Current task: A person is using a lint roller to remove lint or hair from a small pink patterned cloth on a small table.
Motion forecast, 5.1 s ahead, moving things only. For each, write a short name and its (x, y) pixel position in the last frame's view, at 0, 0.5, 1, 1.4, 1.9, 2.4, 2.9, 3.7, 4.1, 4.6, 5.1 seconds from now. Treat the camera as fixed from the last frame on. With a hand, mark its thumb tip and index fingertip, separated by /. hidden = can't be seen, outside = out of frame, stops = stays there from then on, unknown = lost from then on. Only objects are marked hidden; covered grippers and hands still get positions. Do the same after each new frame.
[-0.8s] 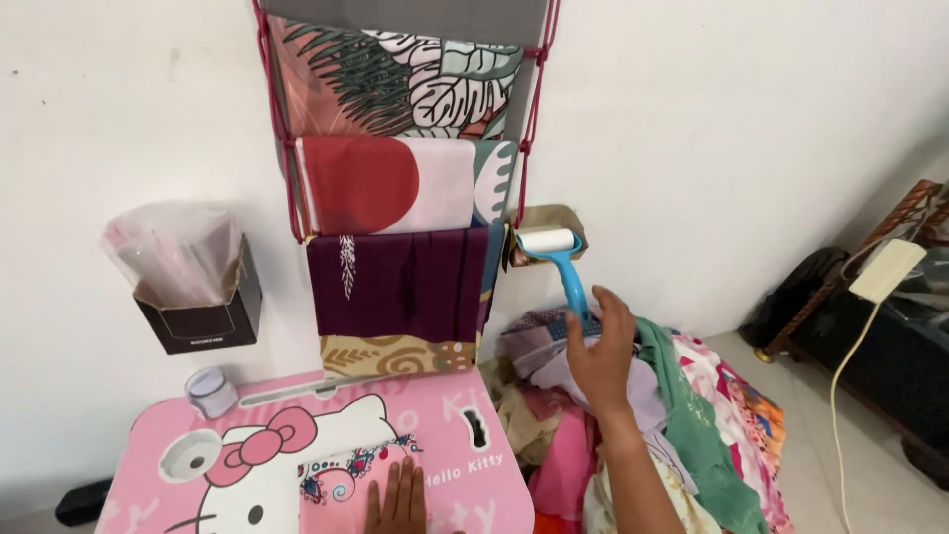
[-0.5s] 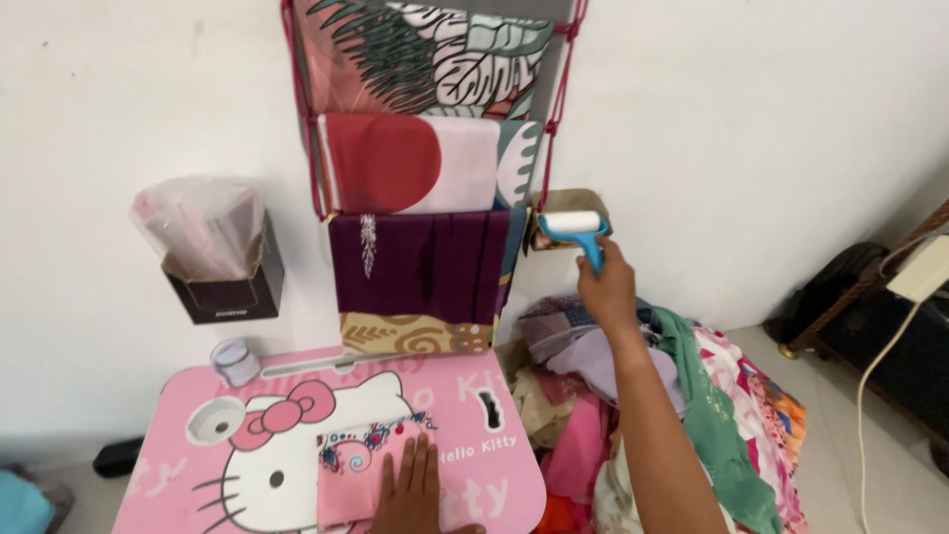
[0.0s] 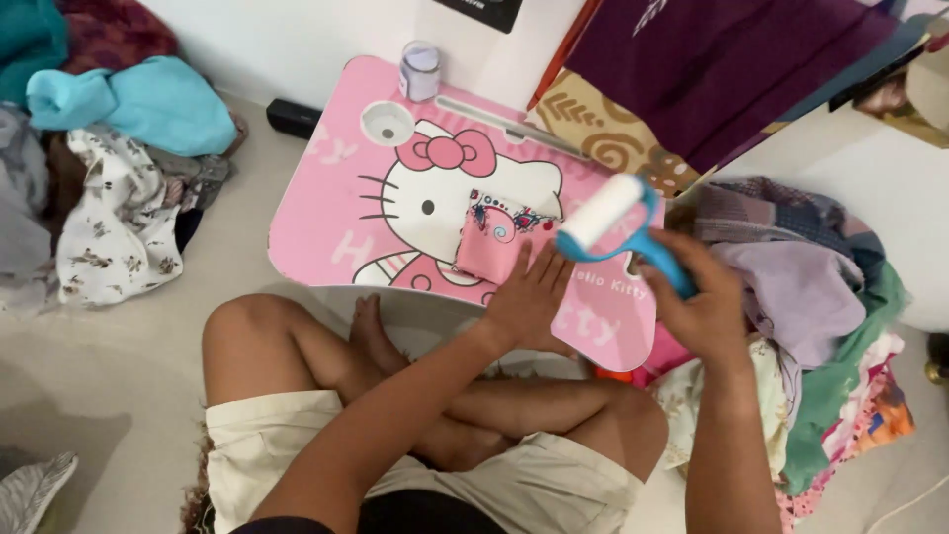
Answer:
blue lint roller with white roll: (626, 234) (482, 252) (521, 231) (488, 206) (486, 247) (562, 226) (559, 267) (602, 262) (564, 253) (521, 254) (512, 240)
left hand: (576, 363)/(572, 259) (566, 361)/(556, 296) (570, 359)/(564, 261) (569, 361)/(562, 261) (568, 358)/(565, 294) (515, 309)/(514, 262) (473, 289)/(473, 272) (555, 318)/(552, 271) (558, 353)/(555, 294) (553, 362)/(553, 314) (556, 365)/(561, 312)
right hand: (642, 269)/(653, 232) (510, 265)/(492, 243) (548, 248)/(534, 224) (515, 224)/(502, 201) (507, 265)/(495, 243) (583, 252)/(582, 224) (584, 285)/(571, 262) (603, 290)/(618, 262) (563, 278)/(575, 253) (519, 281)/(531, 256) (517, 268)/(526, 242)

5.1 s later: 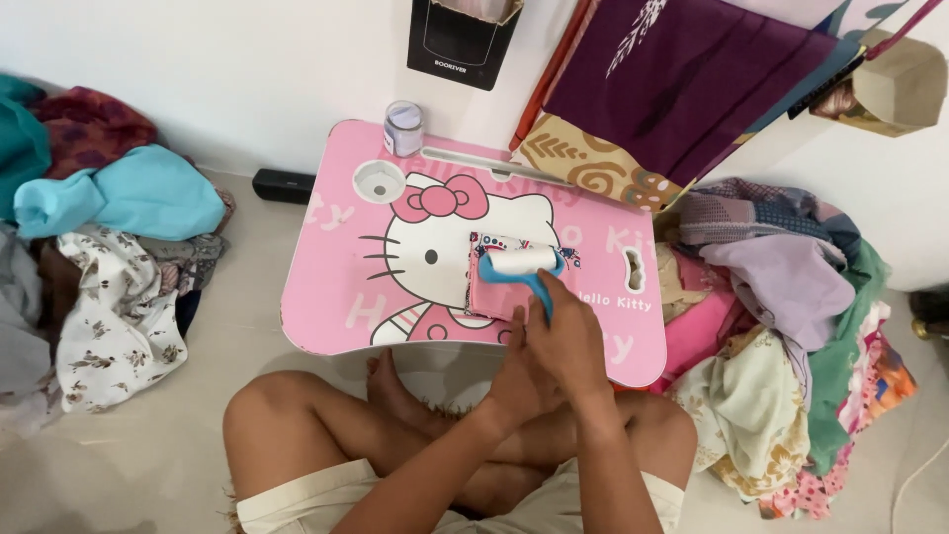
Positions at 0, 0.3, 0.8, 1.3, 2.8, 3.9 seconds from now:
blue lint roller with white roll: (526, 276) (503, 274) (534, 249) (589, 297) (775, 234) (923, 140)
left hand: (585, 388)/(579, 335) (579, 384)/(573, 338) (539, 354)/(535, 313) (493, 337)/(490, 312) (498, 337)/(465, 282) (525, 360)/(477, 282)
right hand: (537, 302)/(539, 275) (511, 299)/(512, 272) (554, 273)/(550, 246) (615, 315)/(602, 290) (787, 275)/(801, 247) (630, 311)/(647, 282)

